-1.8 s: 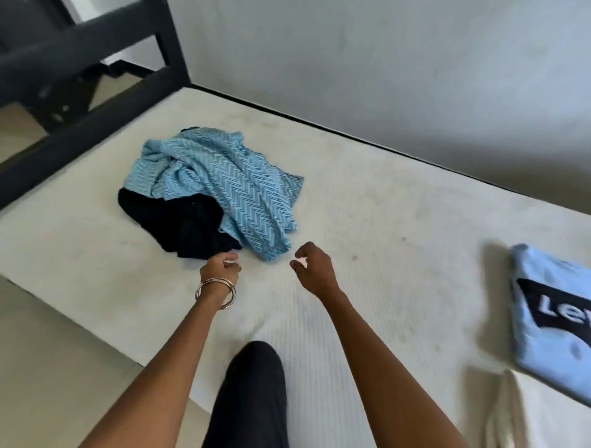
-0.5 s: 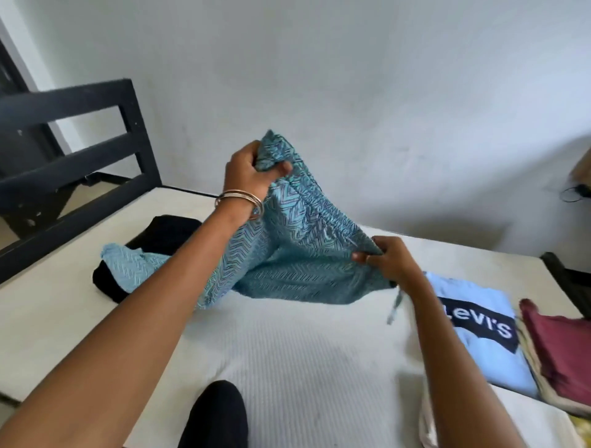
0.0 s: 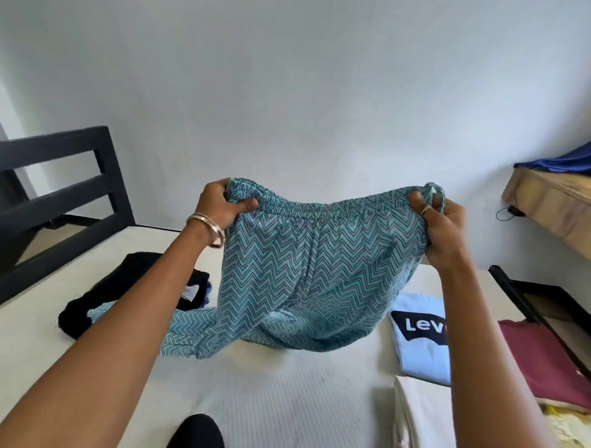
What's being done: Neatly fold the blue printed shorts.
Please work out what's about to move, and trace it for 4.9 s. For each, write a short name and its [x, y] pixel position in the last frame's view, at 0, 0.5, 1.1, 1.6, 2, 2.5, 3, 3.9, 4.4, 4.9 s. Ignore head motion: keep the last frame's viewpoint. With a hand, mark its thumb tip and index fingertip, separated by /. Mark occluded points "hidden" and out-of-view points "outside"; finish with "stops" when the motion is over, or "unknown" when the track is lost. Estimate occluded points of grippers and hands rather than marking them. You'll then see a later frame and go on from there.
blue zigzag-print pants: [309, 277] [284, 296] [295, 309] [294, 294] [284, 249] [302, 180] [300, 189] [284, 241] [270, 291] [239, 361]
left hand: [260, 203]/[251, 190] [258, 208]/[240, 228] [300, 238]/[296, 238] [312, 217]/[312, 195] [334, 135]/[330, 133] outside [324, 10]/outside [179, 76]/[171, 77] [149, 233]/[148, 224] [133, 372]/[137, 388]
right hand: [411, 196]/[406, 200] [353, 221]/[353, 237] [313, 242]/[310, 245] [317, 222]/[313, 216] [316, 210]/[346, 170] [346, 210]/[360, 197] [290, 218]/[315, 229] [344, 266]/[349, 273] [326, 274]/[325, 256] [246, 431]/[228, 418]

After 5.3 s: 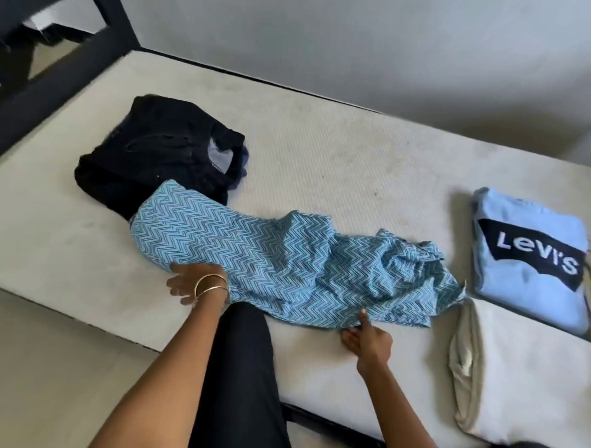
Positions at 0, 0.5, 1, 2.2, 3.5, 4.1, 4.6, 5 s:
blue zigzag-print pants: [291, 268] [293, 264] [343, 272] [323, 285] [326, 283] [374, 302] [345, 283] [343, 285]
left hand: [218, 265]/[183, 265] [362, 303]/[368, 283] [365, 311]/[391, 300] [380, 330]/[372, 326] [384, 286]/[390, 274] [405, 253]/[400, 249] [404, 323]/[392, 315] [406, 344]/[407, 315]
right hand: [356, 306]/[351, 324] [381, 292]/[395, 284] [517, 319]/[556, 323] [521, 396]/[534, 420] [524, 330]/[550, 323] [564, 305]/[582, 305] [534, 324]/[555, 328] [548, 340]/[549, 344]

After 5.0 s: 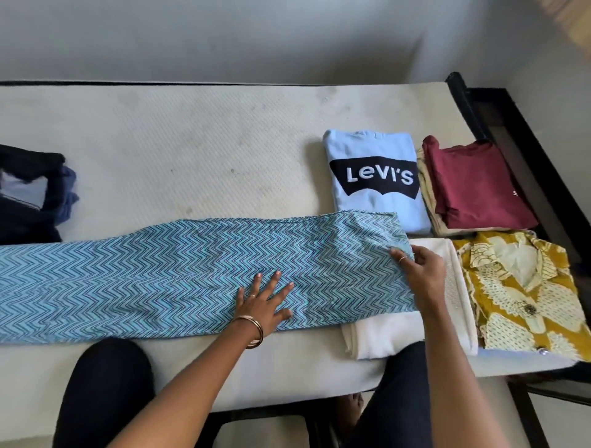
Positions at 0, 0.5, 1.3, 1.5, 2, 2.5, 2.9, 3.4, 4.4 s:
blue zigzag-print pants: [208, 277] [102, 298] [108, 287] [109, 286] [107, 289] [83, 294] [101, 237] [221, 274] [227, 255]
left hand: [290, 305]/[287, 278] [231, 228]/[239, 249] [19, 304]/outside [17, 298]/outside [8, 304]/outside outside [43, 102]/[40, 106] [118, 117]/[118, 124] [140, 153]/[146, 157]
right hand: [390, 251]/[397, 253] [228, 275]/[207, 264] [169, 319]/[185, 295] [174, 335]/[181, 325] [170, 306]/[164, 311] [93, 250]/[83, 240] [4, 102]/[77, 124] [235, 117]/[219, 120] [128, 43]/[158, 38]

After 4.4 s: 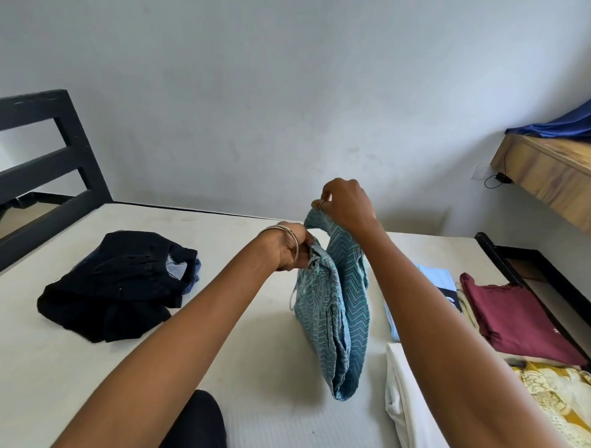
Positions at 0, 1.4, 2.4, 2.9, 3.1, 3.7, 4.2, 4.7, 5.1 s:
blue zigzag-print pants: [334, 305] [310, 330] [296, 354] [299, 353] [296, 351] [298, 359] [302, 350] [301, 359] [296, 362]
left hand: [308, 244]/[316, 245] [289, 258]/[284, 254] [239, 392]/[253, 370] [280, 430]/[279, 368] [300, 382]/[288, 365] [287, 340]/[294, 331] [291, 379]/[306, 362] [303, 383]/[291, 371] [280, 387]/[264, 358]
right hand: [313, 204]/[322, 203] [353, 264]/[350, 259] [332, 394]/[319, 378] [320, 402]/[314, 386] [311, 367]/[306, 352] [323, 337]/[318, 336] [344, 327]/[320, 339] [341, 368]/[360, 350] [326, 381]/[337, 361]

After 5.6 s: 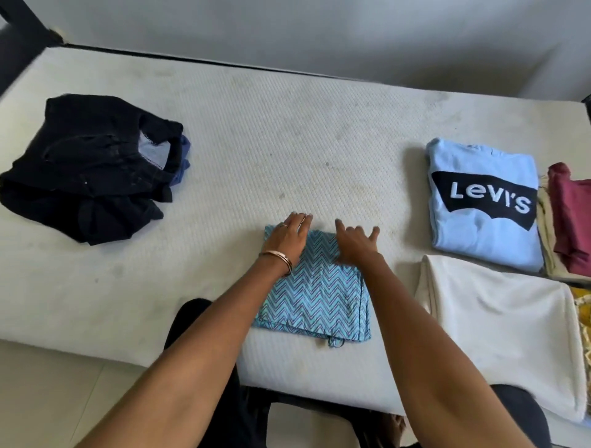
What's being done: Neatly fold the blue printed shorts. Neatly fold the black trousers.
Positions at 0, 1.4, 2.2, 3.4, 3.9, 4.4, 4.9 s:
blue zigzag-print pants: [314, 288] [482, 311] [478, 321] [446, 268] stops
black trousers: [92, 166] [92, 166] [92, 166] [92, 166] [57, 158] [22, 112] [272, 142]
left hand: [291, 246]/[309, 212] [457, 362]/[480, 350] [468, 357]/[475, 318] [120, 206]/[85, 175] [142, 157]/[136, 152] outside outside
right hand: [336, 260]/[339, 230] [565, 423]/[544, 377] [520, 350]/[520, 315] [199, 217]/[195, 202] [210, 204]/[208, 192] [173, 151]/[217, 80] outside

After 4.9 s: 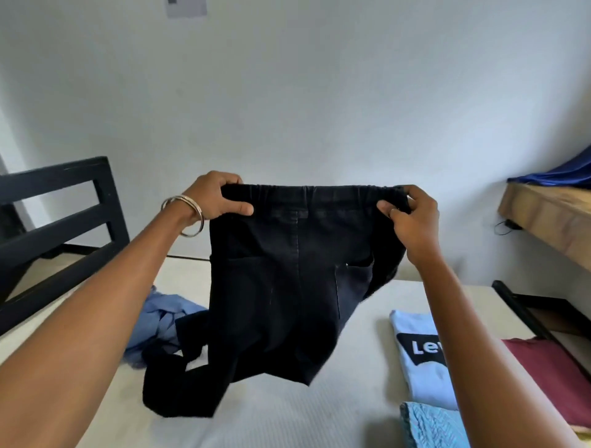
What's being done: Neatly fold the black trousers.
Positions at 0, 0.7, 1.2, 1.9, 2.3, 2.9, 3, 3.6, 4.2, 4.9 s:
black trousers: [286, 291] [309, 306] [319, 299] [300, 236] [329, 222] [316, 263] [316, 269] [315, 285] [303, 238] [278, 249]
left hand: [256, 212]/[240, 201] [284, 210]/[258, 199] [343, 193]/[338, 193] [291, 38]/[288, 65] [213, 5]/[223, 29] [292, 116]/[275, 139] [317, 113]/[299, 138] [353, 135]/[346, 114] [253, 57]/[252, 31] [235, 67]/[237, 42]
right hand: [380, 204]/[387, 196] [405, 206]/[404, 211] [355, 201]/[349, 189] [380, 214]/[385, 203] [455, 43]/[447, 44] [349, 123]/[357, 131] [325, 124]/[329, 132] [347, 151]/[358, 106] [393, 244]/[398, 229] [295, 294]/[306, 295]

